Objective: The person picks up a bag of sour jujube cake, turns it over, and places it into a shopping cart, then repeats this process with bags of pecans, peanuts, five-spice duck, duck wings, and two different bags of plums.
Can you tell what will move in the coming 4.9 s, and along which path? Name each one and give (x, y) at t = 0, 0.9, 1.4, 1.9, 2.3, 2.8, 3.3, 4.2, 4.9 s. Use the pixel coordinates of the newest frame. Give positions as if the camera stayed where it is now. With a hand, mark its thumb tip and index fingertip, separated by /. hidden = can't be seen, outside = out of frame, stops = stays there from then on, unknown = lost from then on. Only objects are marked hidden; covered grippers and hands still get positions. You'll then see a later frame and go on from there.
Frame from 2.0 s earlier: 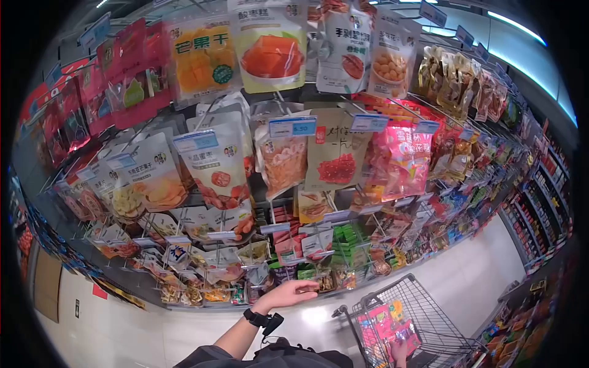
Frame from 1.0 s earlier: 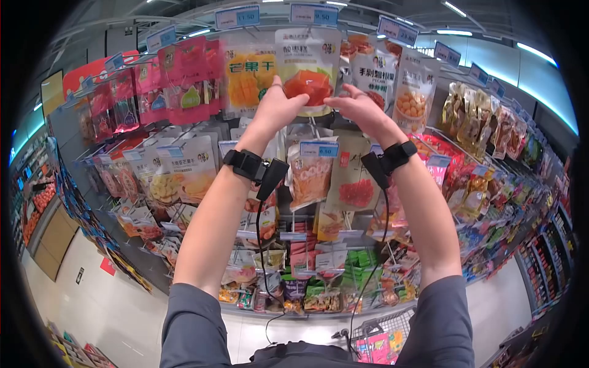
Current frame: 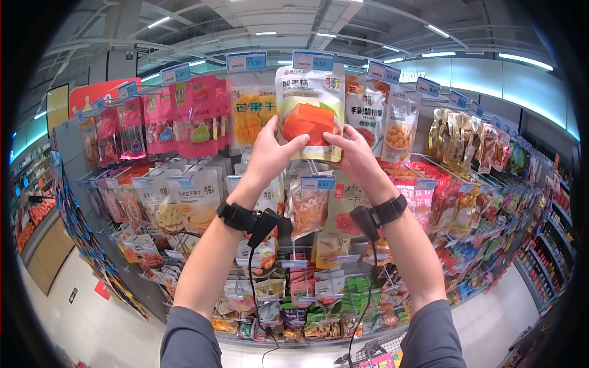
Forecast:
white and green sour jujube cake bag: (310, 112) (306, 249) (307, 291) (311, 299) (332, 297) (338, 293) (312, 292) (308, 305) (292, 293)
left hand: (306, 137)/(277, 116) (311, 286)/(298, 259) (310, 318)/(302, 301) (315, 325)/(308, 308) (334, 327)/(319, 297) (328, 323)/(329, 303) (300, 325)/(295, 306) (294, 327)/(296, 307) (267, 315)/(271, 304)
right hand: (330, 132)/(327, 128) (320, 289)/(325, 258) (314, 321)/(320, 301) (318, 328)/(323, 308) (342, 321)/(342, 304) (345, 322)/(347, 299) (328, 334)/(332, 296) (316, 317)/(309, 309) (314, 316)/(313, 305)

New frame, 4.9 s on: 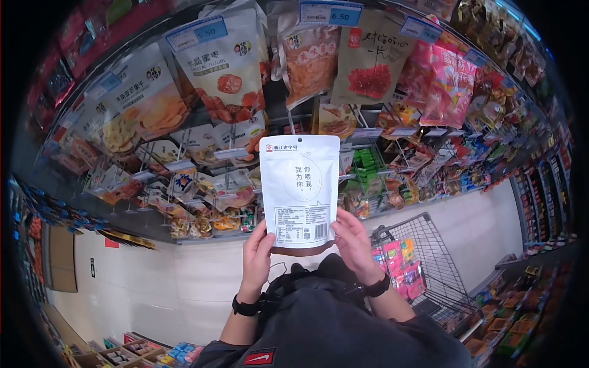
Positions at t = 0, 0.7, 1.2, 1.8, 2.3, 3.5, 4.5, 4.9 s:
white and green sour jujube cake bag: (300, 193) (292, 199) (279, 213) (275, 224) (317, 199) (306, 239) (303, 228) (308, 219)
left hand: (271, 235)/(273, 215) (274, 229)/(272, 208) (264, 226)/(300, 215) (265, 231)/(296, 219) (279, 229)/(287, 215) (282, 233)/(276, 224) (253, 224)/(276, 214) (261, 223)/(279, 214)
right hand: (336, 226)/(331, 207) (332, 238)/(317, 222) (321, 264)/(302, 251) (314, 247)/(314, 224) (338, 233)/(337, 215) (324, 236)/(321, 218) (338, 222)/(325, 215) (345, 222)/(327, 215)

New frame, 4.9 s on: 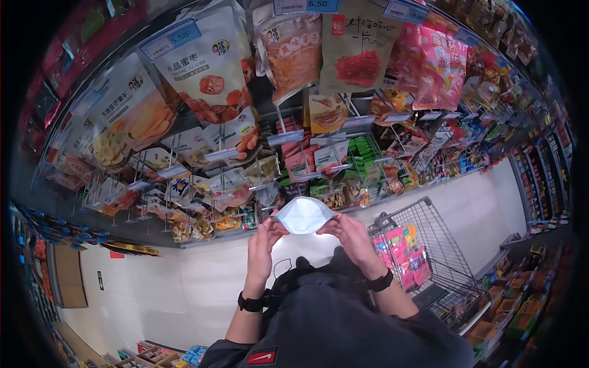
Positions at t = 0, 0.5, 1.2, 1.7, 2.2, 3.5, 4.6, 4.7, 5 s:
white and green sour jujube cake bag: (304, 215) (332, 194) (455, 219) (448, 229) (440, 240) (409, 278) (418, 272) stops
left hand: (257, 224)/(275, 212) (315, 228)/(307, 209) (408, 200)/(404, 194) (415, 216)/(407, 213) (429, 233)/(422, 229) (407, 272)/(401, 271) (410, 221)/(408, 220) (404, 221)/(401, 220) (344, 232)/(345, 230)
right hand: (343, 216)/(324, 210) (344, 229)/(340, 215) (447, 226)/(444, 217) (445, 243)/(441, 238) (427, 258)/(425, 255) (399, 290)/(397, 296) (401, 266)/(400, 269) (406, 253)/(404, 253) (385, 236)/(382, 233)

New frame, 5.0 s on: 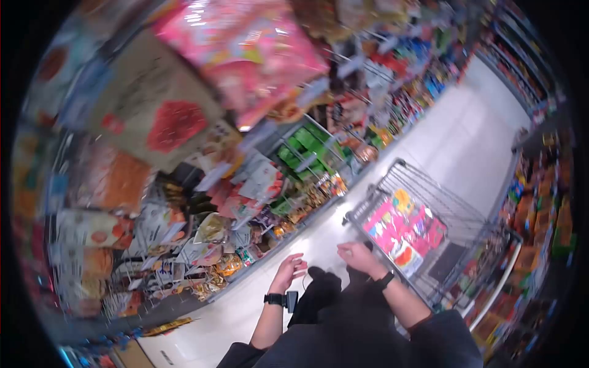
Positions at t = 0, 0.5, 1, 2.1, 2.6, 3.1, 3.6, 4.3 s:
white pecan bag: hidden hidden hidden hidden hidden (114, 215) (232, 249) (236, 244)
left hand: (299, 261)/(302, 256) (224, 274)/(226, 265) (87, 302)/(82, 281) unknown
right hand: (340, 252)/(339, 247) (239, 275)/(237, 268) (39, 132)/(38, 106) unknown

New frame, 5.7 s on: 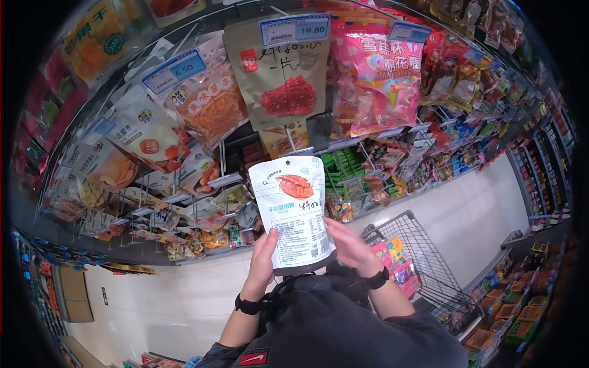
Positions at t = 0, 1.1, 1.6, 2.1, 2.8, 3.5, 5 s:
white pecan bag: (294, 214) (310, 219) (302, 220) (293, 211) (293, 226) (296, 217) (252, 234)
left hand: (273, 230)/(287, 224) (298, 246)/(285, 218) (295, 249)/(286, 221) (273, 233)/(274, 221) (283, 241)/(273, 219) (278, 239)/(268, 226) (251, 258)/(242, 239)
right hand: (328, 227)/(316, 214) (332, 233)/(313, 231) (328, 233)/(316, 216) (332, 227)/(324, 206) (320, 230)/(320, 217) (325, 229)/(330, 211) (283, 246)/(273, 245)

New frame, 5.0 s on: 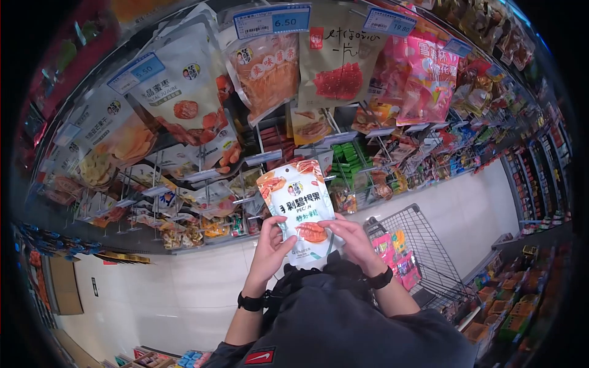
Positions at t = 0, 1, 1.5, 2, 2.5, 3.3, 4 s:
white pecan bag: (299, 214) (424, 234) (425, 259) (410, 275) (403, 277) stops
left hand: (296, 240)/(285, 220) (410, 233)/(404, 218) (424, 251)/(417, 242) (413, 266)/(409, 256) (403, 269)/(400, 262) (412, 245)/(410, 241) (336, 243)/(337, 238)
right hand: (333, 226)/(320, 226) (435, 242)/(427, 235) (429, 270)/(423, 267) (408, 287)/(406, 288) (402, 288)/(400, 293) (392, 273)/(389, 275) (370, 282)/(390, 277)

